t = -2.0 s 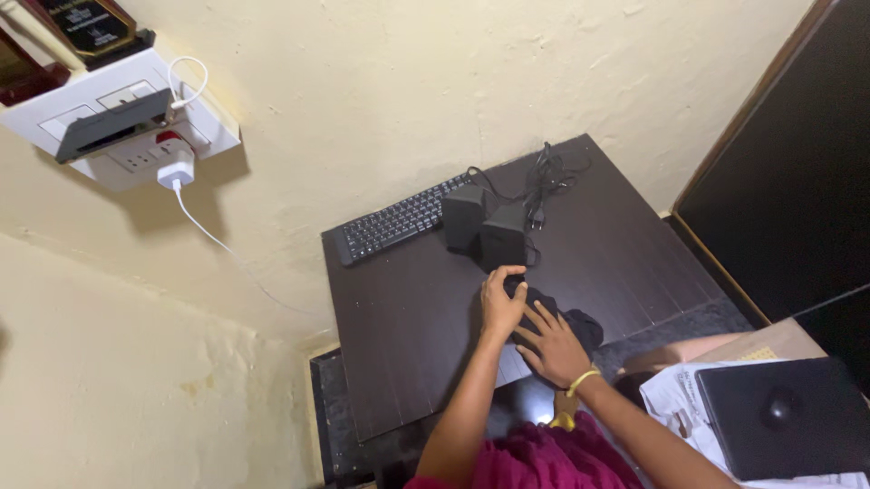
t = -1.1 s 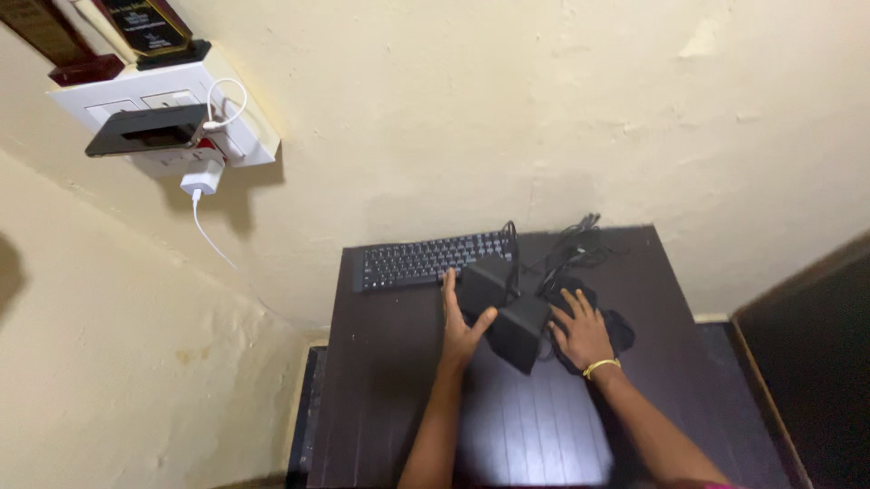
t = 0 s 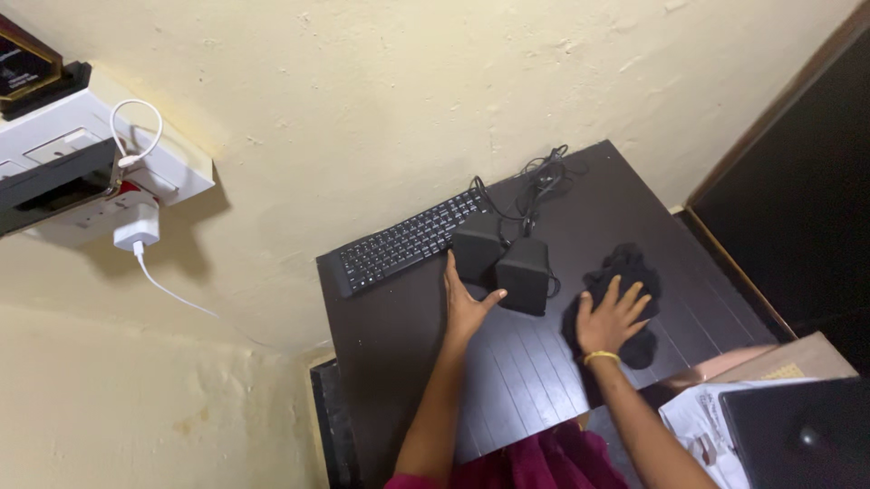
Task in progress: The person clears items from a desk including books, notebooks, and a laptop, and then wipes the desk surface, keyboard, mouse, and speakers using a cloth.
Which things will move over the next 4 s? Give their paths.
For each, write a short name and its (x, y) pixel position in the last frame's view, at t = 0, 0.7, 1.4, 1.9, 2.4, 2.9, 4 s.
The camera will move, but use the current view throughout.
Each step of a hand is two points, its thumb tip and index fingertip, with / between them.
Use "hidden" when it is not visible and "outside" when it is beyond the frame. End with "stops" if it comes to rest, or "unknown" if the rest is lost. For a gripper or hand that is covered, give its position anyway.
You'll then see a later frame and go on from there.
black cloth: (618, 302) (566, 340) (566, 340) (566, 340) (566, 340) (566, 340) (551, 348)
small black speaker: (477, 250) (481, 242) (515, 234) (541, 185) (542, 186) (536, 195) (534, 194)
small black speaker: (523, 276) (526, 273) (599, 212) (609, 161) (608, 165) (595, 176) (590, 167)
left hand: (505, 292)/(447, 250) (505, 253)/(454, 226) (543, 243)/(490, 224) (573, 189)/(517, 179) (573, 192)/(513, 182) (570, 211)/(514, 207) (486, 258)/(472, 243)
right hand: (584, 293)/(616, 276) (496, 290)/(564, 257) (573, 238)/(628, 186) (591, 187)/(631, 130) (590, 202)/(635, 146) (586, 215)/(626, 171) (549, 376)/(531, 331)

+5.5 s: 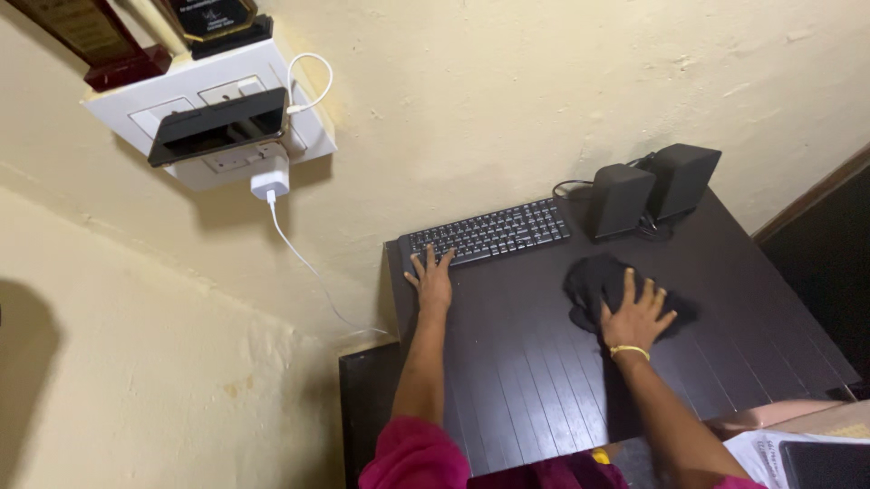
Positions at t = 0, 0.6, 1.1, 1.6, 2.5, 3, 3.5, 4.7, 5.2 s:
black cloth: (618, 296) (604, 347) (681, 338) (681, 338) (681, 338) (681, 338) (681, 338) (681, 338) (756, 315)
black computer mouse: hidden outside hidden hidden (867, 452) outside (774, 241) (588, 268) (587, 273)
left hand: (441, 271)/(454, 249) (629, 308)/(639, 295) outside outside (845, 446)/(842, 442) outside (837, 407)/(814, 406) (584, 308)/(586, 327) (611, 338)/(610, 348)
right hand: (597, 302)/(624, 270) (591, 363)/(602, 325) outside outside (860, 445)/outside outside (756, 246)/(786, 221) (588, 270)/(609, 249) (725, 306)/(770, 284)

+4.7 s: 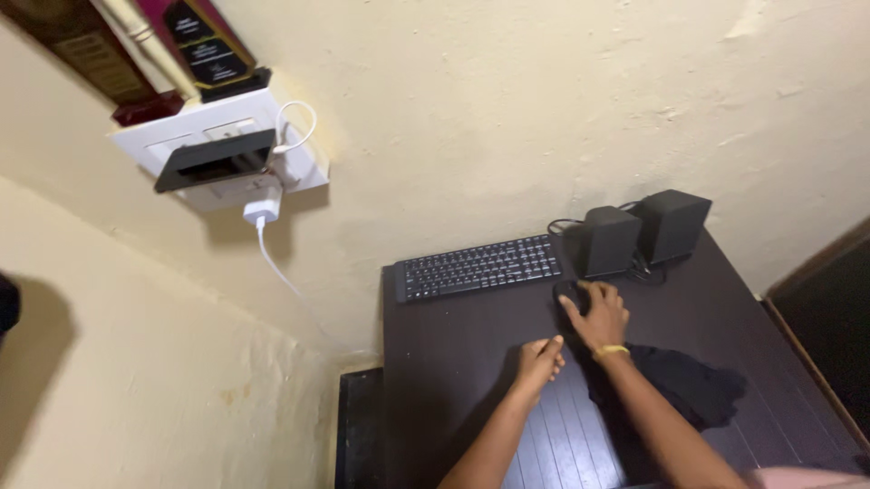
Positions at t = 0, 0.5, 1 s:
black cloth: (676, 390) (744, 363) (617, 444)
left hand: (559, 338)/(561, 358) (585, 372)/(583, 383) (557, 418)/(559, 431)
right hand: (564, 299)/(588, 280) (709, 350)/(759, 331) (567, 458)/(559, 416)

